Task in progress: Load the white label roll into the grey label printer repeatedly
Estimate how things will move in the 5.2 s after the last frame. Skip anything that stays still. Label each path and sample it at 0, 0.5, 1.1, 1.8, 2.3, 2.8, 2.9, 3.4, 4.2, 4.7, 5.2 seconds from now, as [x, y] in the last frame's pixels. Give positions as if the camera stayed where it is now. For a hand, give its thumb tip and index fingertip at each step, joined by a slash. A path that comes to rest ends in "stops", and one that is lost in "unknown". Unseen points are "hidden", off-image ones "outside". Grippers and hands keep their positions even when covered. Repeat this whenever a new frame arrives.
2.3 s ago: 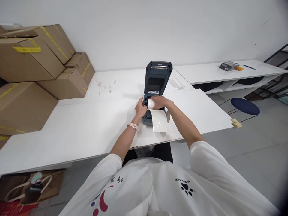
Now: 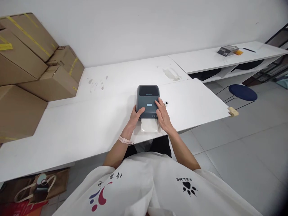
grey label printer: [148, 102] [148, 102] [148, 102] [149, 103] [149, 98] [149, 90] stops
large white label roll: [147, 101] [147, 101] [147, 101] [147, 101] [147, 101] [147, 101] [147, 100] [164, 93] [182, 98] stops
small white label roll: [166, 103] [166, 103] [166, 103] [166, 103] [166, 103] [166, 103] [166, 103] [166, 103] [166, 103] [168, 101] [145, 105]
right hand: [158, 110]/[154, 100] [158, 110]/[155, 101] [152, 111]/[149, 106] [159, 110]/[159, 101] [162, 85]/[167, 71] [148, 82]/[149, 71] [145, 98]/[144, 89] [164, 101]/[157, 86] [187, 97]/[189, 85] [163, 104]/[161, 97] [150, 103]/[144, 102]

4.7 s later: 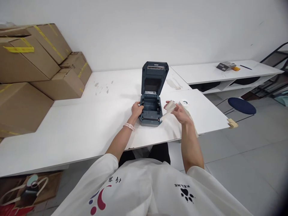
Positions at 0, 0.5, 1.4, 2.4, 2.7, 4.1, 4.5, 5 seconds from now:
grey label printer: [152, 97] [152, 96] [152, 97] [151, 106] [151, 107] [151, 106] [152, 105] [152, 95]
small white label roll: [171, 106] [149, 109] [150, 110] [151, 111] [151, 111] [151, 111] [151, 111] [151, 108]
right hand: [165, 110]/[164, 103] [153, 108]/[146, 106] [150, 135]/[145, 115] [170, 93]/[160, 94] [157, 111]/[164, 101] [161, 111]/[164, 103] [169, 98]/[167, 91] [153, 98]/[150, 96]

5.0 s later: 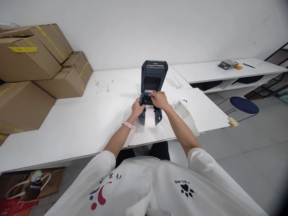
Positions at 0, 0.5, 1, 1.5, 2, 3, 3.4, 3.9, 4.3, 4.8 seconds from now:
grey label printer: [152, 94] [151, 95] [151, 95] [151, 95] [151, 95] [151, 96] [151, 96] [151, 103] stops
large white label roll: [183, 104] [183, 104] [183, 104] [183, 104] [169, 92] [149, 103] [150, 103] [150, 103] hidden hidden
small white label roll: [150, 106] [161, 103] [171, 100] [170, 102] stops
left hand: [143, 105]/[140, 97] [140, 106]/[139, 96] [140, 105]/[140, 97] [140, 105]/[140, 97] [141, 105]/[139, 97] [140, 105]/[139, 98] [147, 112]/[140, 105] [133, 104]/[137, 106] unknown

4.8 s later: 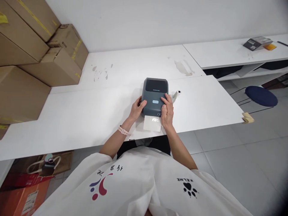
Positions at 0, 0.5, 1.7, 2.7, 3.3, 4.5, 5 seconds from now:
grey label printer: [155, 97] [155, 98] [155, 98] [156, 84] [155, 85] stops
large white label roll: hidden hidden hidden [152, 95] [191, 72] [174, 87] [174, 87]
small white label roll: [178, 93] [178, 93] [178, 93] [178, 93] [178, 93] [183, 88] [165, 79]
left hand: [146, 101]/[144, 97] [154, 124]/[150, 129] [137, 102]/[141, 95] [144, 97]/[146, 93] stops
right hand: [164, 106]/[161, 97] [164, 105]/[159, 100] [171, 109]/[172, 97] [150, 99]/[148, 88] [186, 78]/[187, 63] [179, 93]/[175, 87] [167, 88]/[158, 80]

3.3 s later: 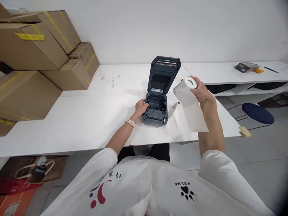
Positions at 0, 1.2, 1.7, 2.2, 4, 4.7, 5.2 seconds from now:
grey label printer: [158, 95] [158, 95] [157, 94] [158, 94] [156, 107] stops
large white label roll: [189, 86] [174, 97] stops
small white label roll: [177, 104] [183, 99] [166, 90] [152, 107] hidden hidden hidden
left hand: [147, 105]/[148, 101] [147, 105]/[147, 101] [147, 105]/[147, 101] [147, 105]/[147, 101] [151, 104]/[147, 101] [149, 113]/[144, 110] [153, 125]/[148, 130]
right hand: [185, 91]/[186, 79] [178, 103]/[175, 98] [168, 97]/[160, 91] [153, 109]/[149, 108] [164, 110]/[165, 105] [162, 113]/[167, 107] [158, 108]/[170, 98]

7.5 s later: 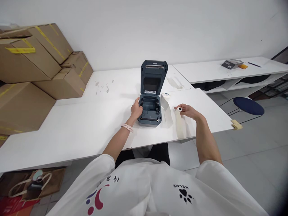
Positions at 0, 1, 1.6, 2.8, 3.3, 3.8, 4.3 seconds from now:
grey label printer: [151, 96] [151, 98] [151, 96] [151, 97] [151, 104] [150, 108] [150, 108]
large white label roll: [166, 97] hidden [147, 104] [149, 106] [149, 106] hidden hidden
left hand: [141, 108]/[140, 98] [140, 108]/[139, 98] [140, 107]/[139, 98] [146, 120]/[139, 111] [136, 113]/[135, 110] [146, 114]/[142, 110] [144, 123]/[138, 122]

